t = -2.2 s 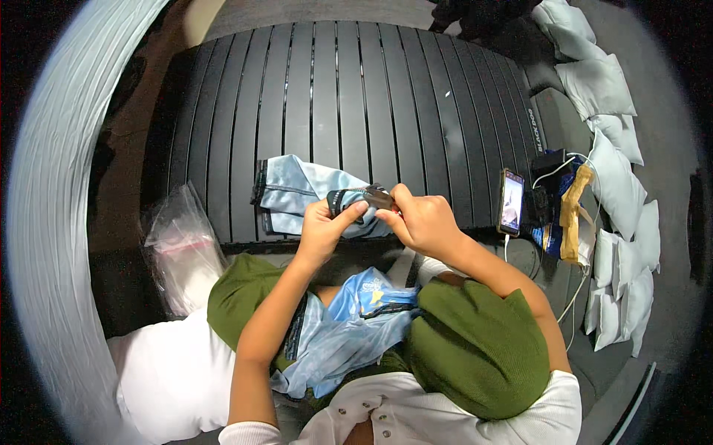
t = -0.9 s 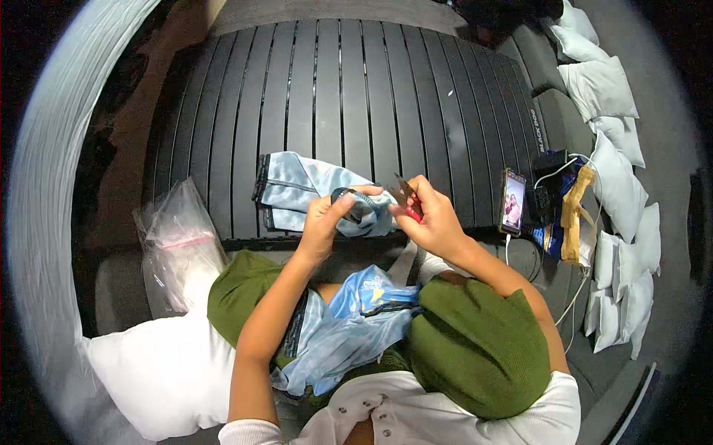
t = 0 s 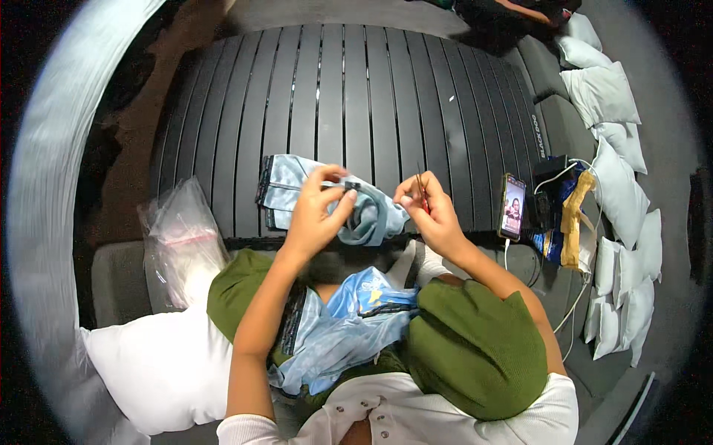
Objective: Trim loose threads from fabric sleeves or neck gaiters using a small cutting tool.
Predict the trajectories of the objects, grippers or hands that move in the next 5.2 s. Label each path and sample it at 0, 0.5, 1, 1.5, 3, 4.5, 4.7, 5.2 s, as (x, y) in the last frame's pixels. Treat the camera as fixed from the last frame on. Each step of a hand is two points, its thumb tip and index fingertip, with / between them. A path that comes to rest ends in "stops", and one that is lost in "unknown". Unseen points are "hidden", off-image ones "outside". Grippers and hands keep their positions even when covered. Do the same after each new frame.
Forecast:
light blue fabric sleeve with black cuffs: (359, 209) (329, 181) (394, 236) (362, 199) (398, 220) (412, 256) (421, 261) (466, 262)
red-handled thread snips: (423, 195) (456, 199) (464, 201) (441, 213) (509, 173) (489, 192) (500, 190) (498, 223)
left hand: (350, 196)/(351, 194) (378, 197)/(386, 199) (418, 207)/(414, 218) (396, 216)/(394, 238) (337, 222)/(331, 220) (365, 233)/(341, 246) (357, 246)/(334, 261) (457, 297)/(436, 277)
right hand: (406, 199)/(414, 200) (431, 213)/(440, 202) (441, 224)/(435, 203) (420, 232)/(418, 221) (502, 190)/(492, 174) (478, 241)/(458, 207) (489, 227)/(475, 213) (482, 241)/(476, 236)

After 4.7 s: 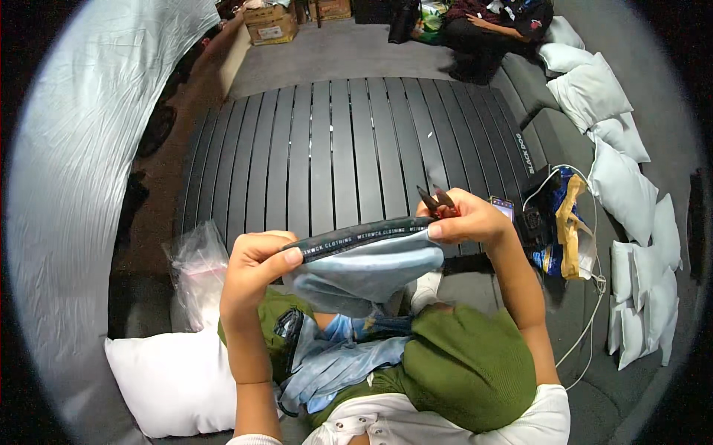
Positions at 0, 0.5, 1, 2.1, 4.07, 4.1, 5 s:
light blue fabric sleeve with black cuffs: (362, 270) (407, 271) (375, 218) (306, 196) (338, 180) (343, 185) (354, 208)
red-handled thread snips: (441, 206) (431, 233) hidden (442, 232) (485, 176) (486, 181) (462, 197)
left hand: (299, 254)/(292, 270) (398, 302)/(388, 288) (325, 157)/(362, 184) (186, 172)/(220, 148) (237, 204)/(244, 200) (241, 205)/(248, 206) (287, 234)/(280, 252)
right hand: (431, 240)/(424, 230) (415, 250)/(412, 247) (438, 251)/(410, 225) (430, 200)/(436, 205) (472, 177)/(469, 171) (470, 183)/(467, 178) (451, 207)/(450, 201)

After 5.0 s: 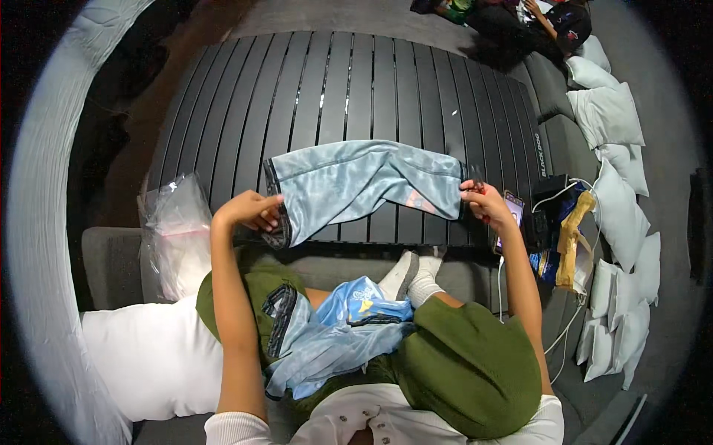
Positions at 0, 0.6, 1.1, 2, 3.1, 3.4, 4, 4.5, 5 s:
light blue fabric sleeve with black cuffs: (362, 178) (371, 174) (362, 177) (346, 187) (336, 191) (335, 194) (333, 196) stops
red-handled thread snips: (477, 186) (483, 184) (477, 198) (463, 225) (432, 237) (426, 239) (452, 240) (421, 245) (460, 231)
left hand: (281, 198)/(270, 218) (281, 171)/(273, 164) (301, 166)/(300, 155) (415, 222)/(417, 210) (395, 230)/(400, 227) (400, 238)/(404, 229) (400, 234)/(404, 223) (400, 245)/(408, 232) (398, 234)/(402, 225)
right hand: (464, 194)/(463, 187) (469, 178)/(470, 166) (465, 191)/(461, 177) (447, 220)/(449, 211) (418, 236)/(420, 221) (414, 241)/(417, 226) (436, 230)/(436, 225) (419, 247)/(423, 234) (436, 228)/(437, 226)

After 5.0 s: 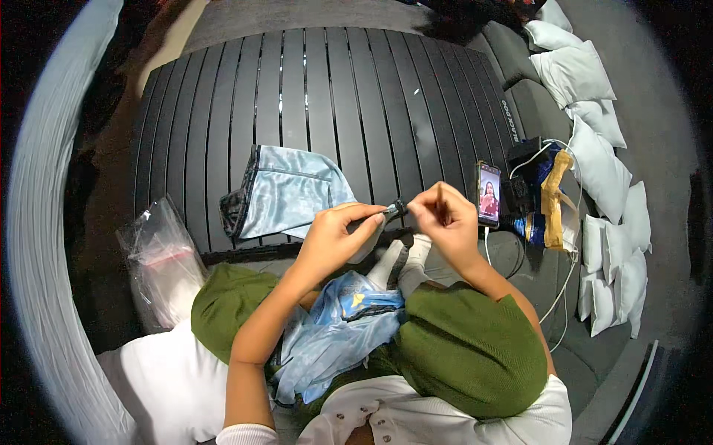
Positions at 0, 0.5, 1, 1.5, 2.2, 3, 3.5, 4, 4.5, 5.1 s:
red-handled thread snips: (440, 209) (413, 227) (428, 219) (429, 205) (425, 199) (400, 209) (395, 206) stops
left hand: (377, 221)/(381, 211) (377, 223)/(382, 213) (382, 225)/(383, 216) (389, 228)/(391, 220) (382, 227)/(391, 214) (372, 211)/(379, 190) (370, 209)/(379, 191) (365, 210)/(378, 193) (369, 214)/(382, 193) (368, 215)/(381, 195)
right hand: (415, 210)/(416, 208) (403, 221)/(399, 207) (409, 210)/(410, 206) (402, 213)/(402, 212) (421, 199)/(417, 198) (392, 226)/(417, 217) (387, 217)/(412, 213) (386, 216)/(409, 209) stops

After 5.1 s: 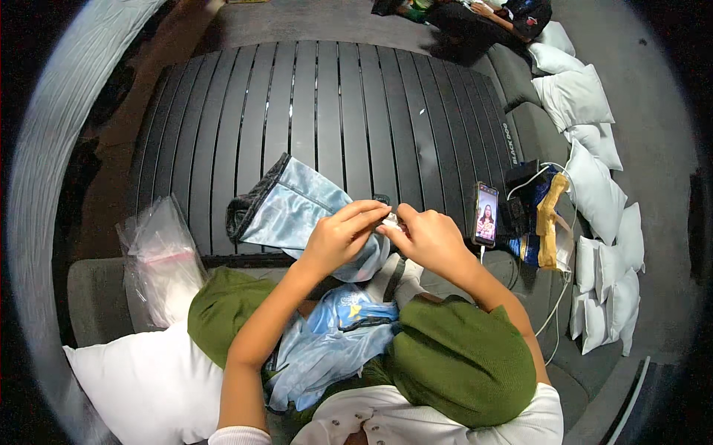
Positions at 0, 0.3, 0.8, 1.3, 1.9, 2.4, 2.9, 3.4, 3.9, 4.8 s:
light blue fabric sleeve with black cuffs: (303, 211) (303, 212) (295, 214) (300, 211) (323, 230) (332, 234) (333, 235) (346, 242) (362, 245) (374, 234)
red-handled thread snips: (394, 221) (394, 220) (420, 185) (439, 194) (440, 190) (440, 190) (440, 190) (431, 190) (439, 194) (417, 200)
left hand: (371, 229)/(385, 210) (370, 228)/(386, 210) (366, 221)/(370, 185) (372, 238)/(381, 198) (240, 167)/(237, 157) (282, 195)/(265, 187) (297, 193)/(292, 176) (328, 217)/(334, 195) (355, 218)/(362, 196) (351, 208)/(348, 179)
right hand: (385, 229)/(405, 224) (386, 227)/(409, 226) (417, 184)/(421, 199) (413, 200)/(421, 184) (412, 214)/(403, 209) (407, 221)/(402, 222) (410, 251)/(413, 248) (421, 195)/(427, 175) (432, 196)/(436, 186) (408, 207)/(408, 196)

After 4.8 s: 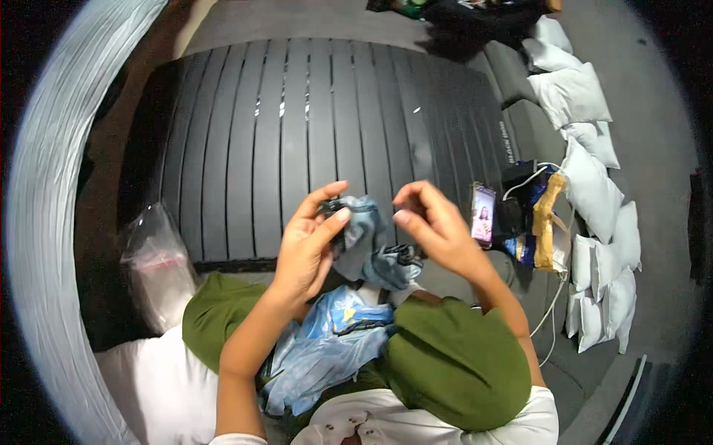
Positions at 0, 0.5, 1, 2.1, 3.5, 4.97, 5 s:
light blue fabric sleeve with black cuffs: (365, 243) (362, 246) (360, 250) (359, 250) (370, 251) (358, 257) (358, 257)
red-handled thread snips: (410, 207) (388, 242) (392, 247) (404, 232) (395, 231) (394, 245) (394, 245)
left hand: (341, 216)/(338, 185) (351, 221)/(350, 199) (349, 219)/(345, 200) (350, 221)/(346, 193) (361, 231)/(351, 185) (355, 230)/(352, 199) (354, 230)/(351, 199)
right hand: (401, 214)/(401, 202) (380, 252)/(380, 243) (383, 256)/(381, 248) (388, 239)/(396, 220) (382, 242)/(396, 229) (383, 256)/(393, 228) (383, 255)/(394, 228)

